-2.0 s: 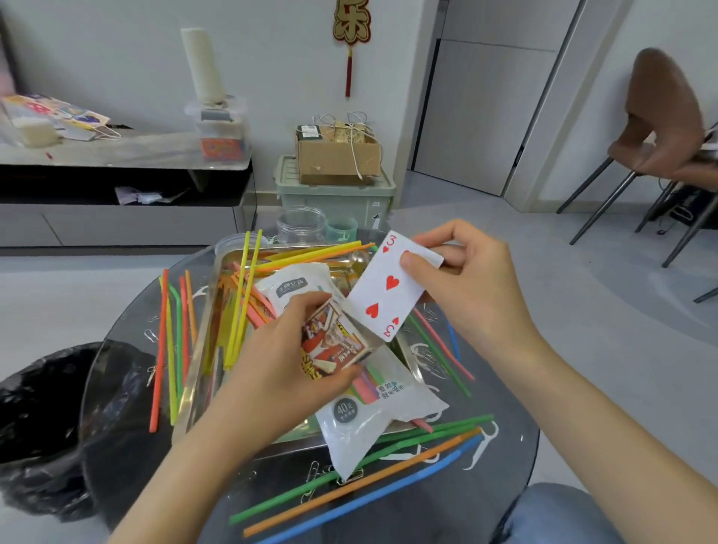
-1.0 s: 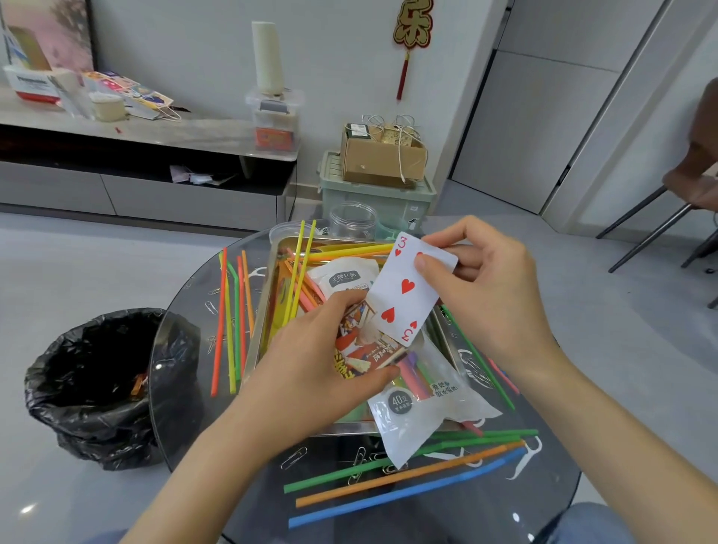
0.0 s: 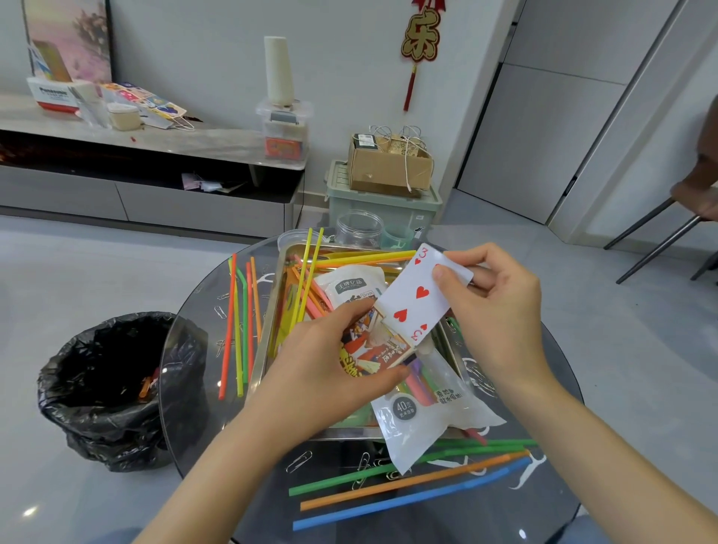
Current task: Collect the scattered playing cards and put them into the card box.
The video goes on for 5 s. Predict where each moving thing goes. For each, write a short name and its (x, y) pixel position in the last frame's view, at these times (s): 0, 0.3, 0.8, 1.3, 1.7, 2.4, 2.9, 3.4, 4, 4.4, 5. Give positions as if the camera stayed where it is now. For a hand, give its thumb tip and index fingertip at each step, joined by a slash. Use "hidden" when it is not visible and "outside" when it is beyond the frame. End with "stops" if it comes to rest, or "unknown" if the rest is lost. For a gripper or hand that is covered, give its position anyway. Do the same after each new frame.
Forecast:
three of hearts playing card: (422, 294) (402, 303) hidden hidden hidden hidden hidden hidden hidden hidden hidden
printed playing card box: (370, 345) (370, 338) (369, 337) (371, 329) (371, 320) (384, 329) (391, 327) stops
left hand: (413, 373)/(390, 292) (415, 358)/(388, 284) (418, 357)/(385, 282) (406, 336)/(388, 298) (417, 359)/(381, 254) (418, 365)/(390, 282) (425, 367)/(393, 282) (416, 370)/(393, 280) (419, 374)/(394, 282) (422, 374)/(393, 283) (418, 367)/(392, 283)
right hand: (437, 266)/(442, 268) (419, 284)/(419, 286) (398, 323)/(381, 311) (397, 321)/(394, 291) (391, 312)/(392, 276) (405, 305)/(401, 282) (417, 303)/(406, 286) (417, 300)/(412, 286) (410, 307)/(407, 286) (408, 307)/(405, 284) (408, 309)/(408, 292)

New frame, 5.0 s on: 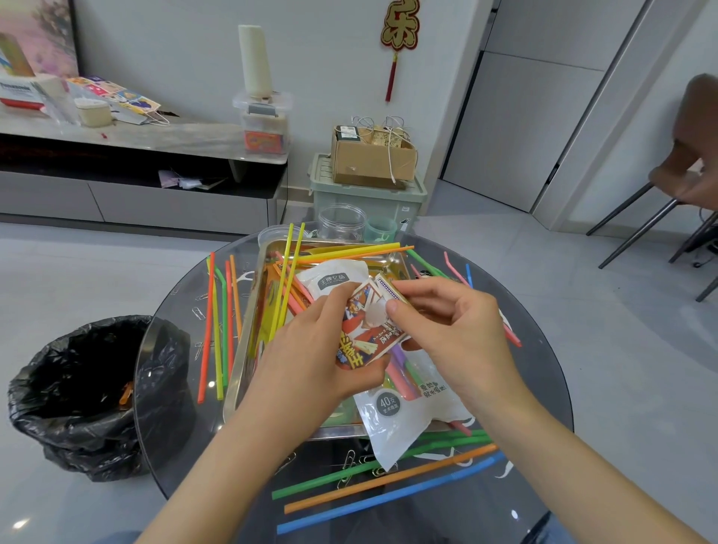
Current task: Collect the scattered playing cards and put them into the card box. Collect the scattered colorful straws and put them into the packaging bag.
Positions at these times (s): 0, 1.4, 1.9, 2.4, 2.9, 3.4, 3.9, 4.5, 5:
printed playing card box: (369, 324) (375, 325) (474, 349) (534, 382) (530, 389) stops
bunch of green, pink and mixed-color straws: hidden hidden hidden (481, 335) (481, 335) (455, 324) (454, 329) (480, 320) (437, 290)
left hand: (399, 363)/(371, 277) (414, 359)/(391, 269) (466, 332)/(459, 308) (445, 339)/(450, 324) (437, 344)/(431, 333) (369, 320)/(371, 298) (367, 314)/(373, 298) (457, 284)/(449, 298) (434, 259)/(448, 267)
right hand: (388, 303)/(387, 285) (392, 315)/(387, 297) (478, 335)/(470, 309) (532, 353)/(518, 349) (515, 335)/(515, 325) (456, 332)/(454, 324) (445, 322)/(456, 327) (468, 316)/(465, 311) (478, 306)/(476, 300)

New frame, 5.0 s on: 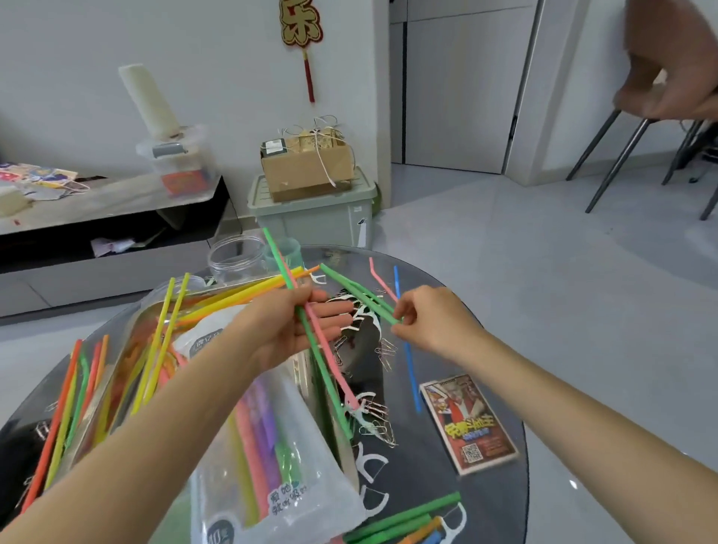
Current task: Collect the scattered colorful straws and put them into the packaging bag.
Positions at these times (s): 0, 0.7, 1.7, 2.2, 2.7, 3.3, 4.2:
bunch of green, pink and mixed-color straws: (313, 331) (321, 344) (233, 294) (311, 317) (300, 323) (323, 334) (314, 337)
small bunch of red, green and pink straws: (370, 296) (377, 311) (407, 349) (341, 277) (385, 303) (359, 331) hidden
blue straw: (406, 342) (406, 342) (406, 342) (406, 342) (406, 342) (406, 342) (390, 344)
left hand: (314, 287)/(328, 295) (330, 294)/(340, 306) (251, 259)/(259, 267) (318, 279)/(331, 276) (297, 277)/(301, 291) (330, 258)/(338, 291) (316, 277)/(314, 304)
right hand: (393, 325)/(392, 317) (381, 324)/(375, 319) (422, 363)/(414, 376) (316, 309)/(303, 310) (390, 313)/(393, 302) (328, 308)/(325, 303) (388, 345)/(395, 318)

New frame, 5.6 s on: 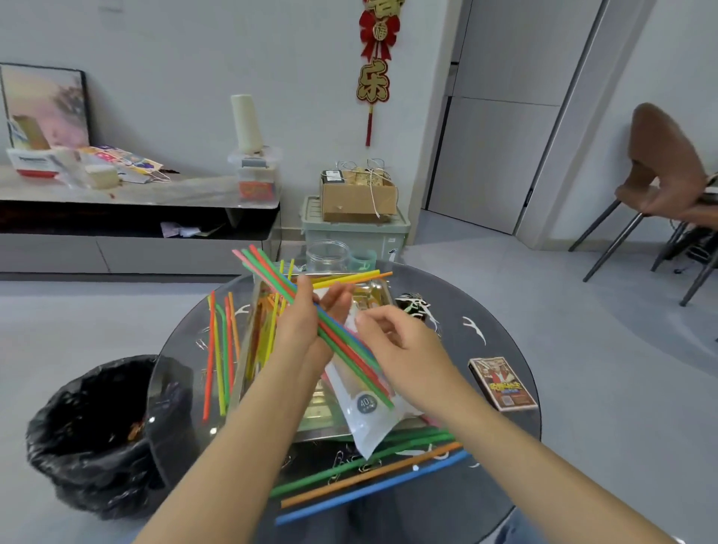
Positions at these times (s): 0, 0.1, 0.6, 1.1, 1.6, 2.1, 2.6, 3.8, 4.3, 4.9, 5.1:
white plastic straw packaging bag: (357, 381) (357, 381) (357, 381) (357, 381) (357, 381) (361, 352) (328, 318) (355, 326) (385, 332) stops
bunch of green, pink and mixed-color straws: (316, 320) (308, 311) (334, 316) (462, 351) (492, 394) (451, 351) (459, 311) (457, 328) (465, 335) (447, 342) (452, 358)
blue straw: (342, 329) (344, 329) (354, 329) hidden hidden hidden hidden (454, 309) (460, 314) hidden hidden
left hand: (307, 268)/(320, 294) (304, 268)/(316, 298) (353, 293)/(357, 311) (414, 370)/(383, 339) (415, 392)/(399, 383) (362, 344)/(342, 343) (318, 305)/(324, 304) (334, 285)/(338, 280) (394, 286)/(391, 274) (437, 295)/(456, 320) (442, 303)/(453, 337)
right hand: (356, 313)/(347, 324) (347, 310)/(342, 333) (359, 335)/(344, 321) (482, 379)/(474, 393) (518, 431)/(503, 440) (471, 378)/(457, 385) (480, 343)/(479, 361) (467, 354)/(459, 357) (479, 366)/(469, 372) (451, 382)/(445, 382) (444, 377)/(448, 386)

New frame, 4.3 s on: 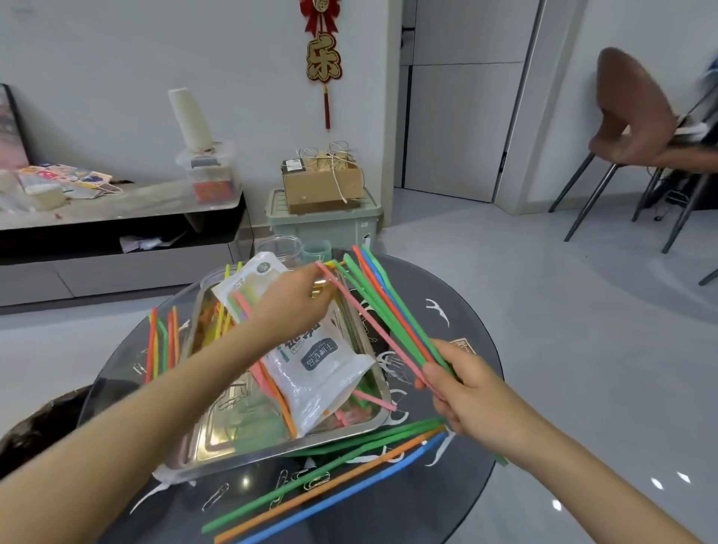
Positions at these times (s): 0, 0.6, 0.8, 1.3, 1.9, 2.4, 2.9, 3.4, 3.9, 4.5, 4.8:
white plastic straw packaging bag: (297, 342) (297, 342) (297, 342) (292, 338) (294, 326) (275, 312) (271, 304) (279, 298) (289, 280) (248, 260) (179, 248)
bunch of green, pink and mixed-color straws: (402, 328) (381, 339) (389, 356) (451, 394) (420, 433) (397, 411) (418, 393) (414, 338) (323, 302) (248, 274) (211, 260)
left hand: (331, 281)/(331, 267) (369, 286)/(390, 313) (376, 294)/(389, 331) (353, 397)/(317, 332) (324, 340)/(316, 310) (312, 306)/(304, 286) (292, 292)/(275, 298) (316, 296)/(316, 241) (280, 277)/(277, 265) (260, 215)/(243, 233) (187, 189)/(159, 223)
right hand: (420, 359)/(406, 369) (386, 383)/(381, 384) (379, 378)/(387, 387) (448, 419)/(454, 431) (433, 474)/(444, 478) (413, 467)/(403, 443) (421, 417)/(444, 438) (361, 328)/(361, 338) (344, 243)/(323, 256) (262, 243)/(276, 181) (232, 218)/(231, 168)

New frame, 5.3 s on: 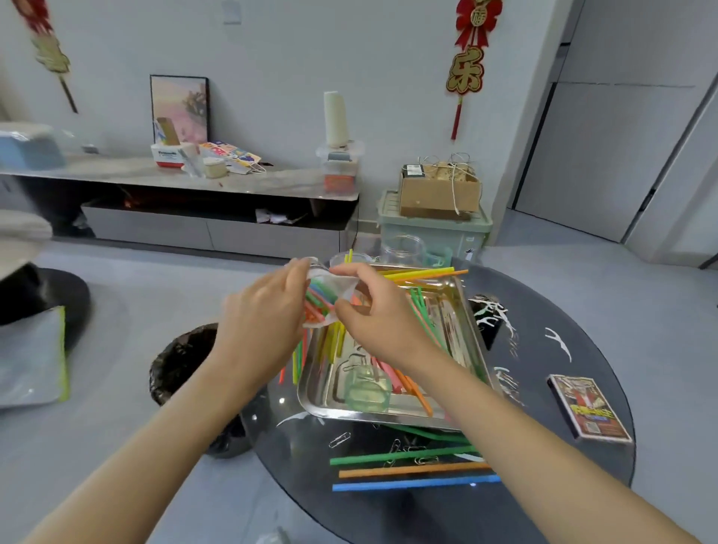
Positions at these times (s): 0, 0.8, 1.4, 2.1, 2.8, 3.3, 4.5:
white plastic straw packaging bag: (320, 296) (282, 303) (281, 285) (294, 279) (277, 287) stops
bunch of green, pink and mixed-color straws: (317, 301) (283, 304) hidden hidden hidden hidden hidden
bunch of pink and orange straws: (395, 374) (383, 319) (412, 337) (411, 336) (377, 312) (395, 336) (399, 333)
left hand: (286, 321)/(293, 278) (305, 334)/(306, 306) (295, 274)/(302, 279) (293, 267)/(293, 286) (293, 275)/(296, 260) (296, 275)/(299, 285) (294, 279)/(306, 288)
right hand: (332, 299)/(324, 271) (392, 324)/(398, 316) (399, 340)/(395, 353) (421, 360)/(403, 308) (381, 328)/(367, 268) (382, 339)/(360, 284) (394, 345)/(362, 298)

